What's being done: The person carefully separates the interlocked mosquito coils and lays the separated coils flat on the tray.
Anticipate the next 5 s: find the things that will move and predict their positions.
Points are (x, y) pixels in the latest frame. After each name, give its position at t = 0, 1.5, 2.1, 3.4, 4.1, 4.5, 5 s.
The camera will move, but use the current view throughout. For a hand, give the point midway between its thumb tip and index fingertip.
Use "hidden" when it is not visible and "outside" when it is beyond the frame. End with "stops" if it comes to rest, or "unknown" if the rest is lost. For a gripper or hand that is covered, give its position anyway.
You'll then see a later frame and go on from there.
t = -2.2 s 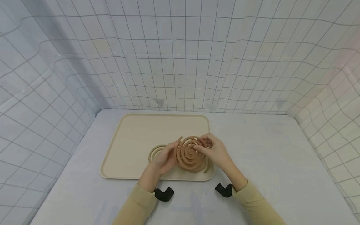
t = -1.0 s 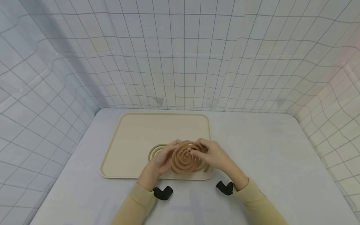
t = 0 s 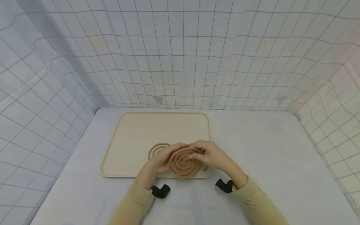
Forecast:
brown spiral mosquito coil: (184, 160) (187, 161) (185, 150) (183, 155) (183, 157) (185, 169) (182, 164)
brown spiral mosquito coil: (187, 159) (190, 161) (192, 153) (202, 160) stops
left hand: (181, 145) (181, 148) (172, 140) (173, 143) (174, 150) (179, 158) (176, 153)
right hand: (182, 155) (183, 153) (190, 149) (204, 149) (198, 149) (194, 148) (195, 151)

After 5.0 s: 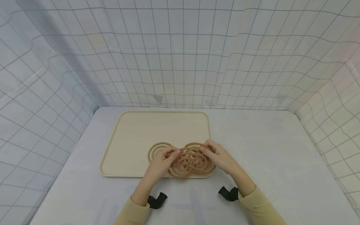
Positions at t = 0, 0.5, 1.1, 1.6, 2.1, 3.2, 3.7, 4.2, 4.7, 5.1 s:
brown spiral mosquito coil: (182, 163) (179, 160) (178, 160) (177, 156) (178, 156) (181, 158) (180, 155) (181, 163) (182, 170) (182, 167)
brown spiral mosquito coil: (200, 160) (198, 158) (198, 158) (199, 154) (200, 154) (204, 161) (204, 157) (209, 162) (211, 171) (209, 168)
left hand: (176, 152) (173, 148) (173, 147) (169, 143) (168, 143) (173, 148) (170, 144) (173, 154) (180, 163) (177, 157)
right hand: (195, 150) (196, 149) (195, 147) (198, 144) (201, 143) (199, 151) (200, 146) (204, 152) (199, 160) (200, 157)

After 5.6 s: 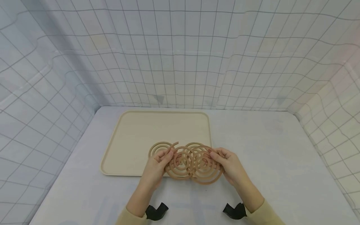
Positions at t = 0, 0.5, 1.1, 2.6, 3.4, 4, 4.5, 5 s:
brown spiral mosquito coil: (179, 162) (178, 160) (180, 170) (168, 130) (168, 129) stops
brown spiral mosquito coil: (206, 165) (208, 162) (211, 168) (198, 132) (196, 129) (195, 129) (192, 129) (192, 129)
left hand: (170, 151) (165, 151) (172, 160) (155, 128) (157, 125) (154, 126) (153, 127) (151, 126)
right hand: (203, 153) (207, 149) (207, 160) (198, 129) (194, 124) (196, 124) (194, 124) (187, 133)

